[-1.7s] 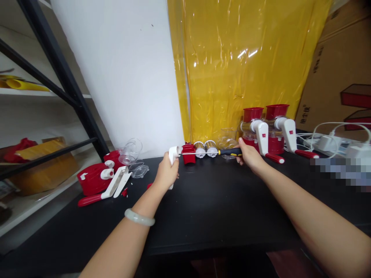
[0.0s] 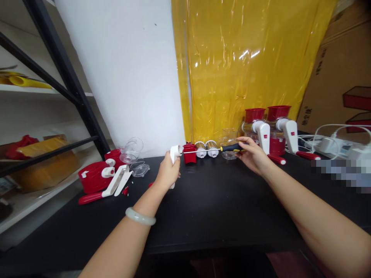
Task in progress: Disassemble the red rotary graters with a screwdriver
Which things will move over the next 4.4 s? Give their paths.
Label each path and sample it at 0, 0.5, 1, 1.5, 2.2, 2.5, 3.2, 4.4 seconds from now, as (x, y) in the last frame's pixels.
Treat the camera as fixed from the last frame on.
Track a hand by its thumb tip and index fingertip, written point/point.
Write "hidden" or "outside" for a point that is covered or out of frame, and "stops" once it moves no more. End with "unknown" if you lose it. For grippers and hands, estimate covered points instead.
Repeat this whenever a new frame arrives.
right hand: (240, 140)/(239, 140) (235, 143)/(237, 144) (236, 140)/(236, 149) (235, 144)/(237, 140) (237, 143)/(240, 141) (238, 140)/(235, 150) (242, 137)/(235, 146) (237, 144)/(238, 138)

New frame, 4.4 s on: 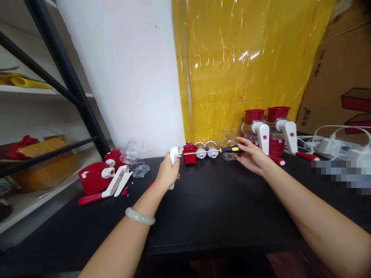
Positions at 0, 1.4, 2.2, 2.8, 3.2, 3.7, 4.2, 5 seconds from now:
right hand: (236, 145)/(237, 139) (238, 145)/(238, 143) (235, 147)/(238, 146) (237, 146)/(241, 141) (238, 146)/(240, 141) (239, 146)/(240, 139) (243, 141)/(241, 141) (243, 143)/(244, 141)

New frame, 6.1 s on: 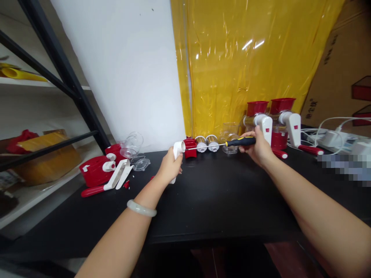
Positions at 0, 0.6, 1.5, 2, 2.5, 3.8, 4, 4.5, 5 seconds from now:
black and yellow screwdriver: (227, 144) (226, 144) (224, 146) (224, 145) (224, 145) (227, 146) (227, 148) (229, 151) (231, 149)
white crank handle with red grip: (176, 158) (175, 158) (174, 157) (173, 155) (172, 155) (173, 154) (176, 155) (180, 161) (183, 166)
left hand: (181, 155)/(180, 153) (181, 155)/(180, 152) (180, 153)/(177, 152) (180, 152)/(176, 151) (179, 151)/(176, 150) (185, 153)/(177, 149) (190, 159)/(181, 149) (187, 168)/(186, 157) (193, 174)/(190, 164)
right hand: (250, 128)/(246, 137) (242, 135)/(245, 138) (241, 132)/(241, 141) (242, 131)/(242, 140) (241, 131)/(242, 141) (241, 137)/(245, 141) (239, 139)/(244, 143) (242, 141)/(245, 143) (245, 139)/(250, 142)

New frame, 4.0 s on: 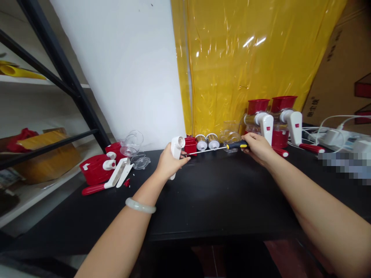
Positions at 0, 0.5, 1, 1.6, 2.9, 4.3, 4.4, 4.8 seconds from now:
white crank handle with red grip: (176, 154) (180, 160) (183, 164) (178, 151) (165, 148) (171, 170) stops
left hand: (190, 158)/(181, 147) (187, 166)/(186, 155) (193, 173)/(190, 162) (186, 150)/(178, 142) (175, 147)/(166, 141) (179, 161)/(179, 158) stops
right hand: (240, 137)/(244, 141) (242, 139)/(245, 141) (245, 137)/(250, 140) (244, 135)/(247, 137) (236, 136)/(240, 143) (236, 138)/(235, 146) (235, 137)/(234, 149) (235, 137)/(242, 149)

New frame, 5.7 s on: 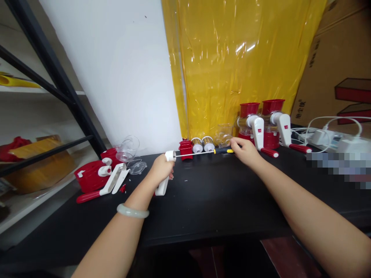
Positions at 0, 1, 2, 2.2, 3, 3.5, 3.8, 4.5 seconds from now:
right hand: (228, 141)/(231, 150) (228, 141)/(229, 142) (226, 144)/(225, 142) (224, 140)/(229, 155) (225, 141)/(228, 149) (226, 138)/(226, 148) (229, 138)/(228, 141) (227, 137)/(226, 148)

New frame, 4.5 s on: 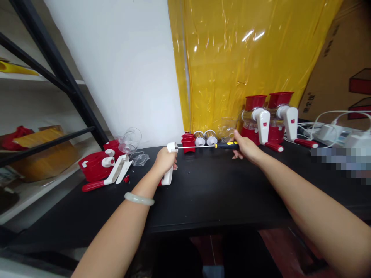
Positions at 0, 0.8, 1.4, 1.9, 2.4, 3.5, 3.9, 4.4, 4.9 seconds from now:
black and yellow screwdriver: (217, 146) (219, 142) (220, 141) (218, 141) (218, 142) (220, 141) (220, 143) (222, 142) (223, 142)
right hand: (231, 130)/(229, 142) (233, 136)/(235, 132) (235, 134)/(236, 132) (233, 136)/(235, 131) (233, 138)/(234, 132) (236, 135)/(236, 133) (233, 128)/(234, 136) (238, 126)/(237, 135) (242, 123)/(238, 134)

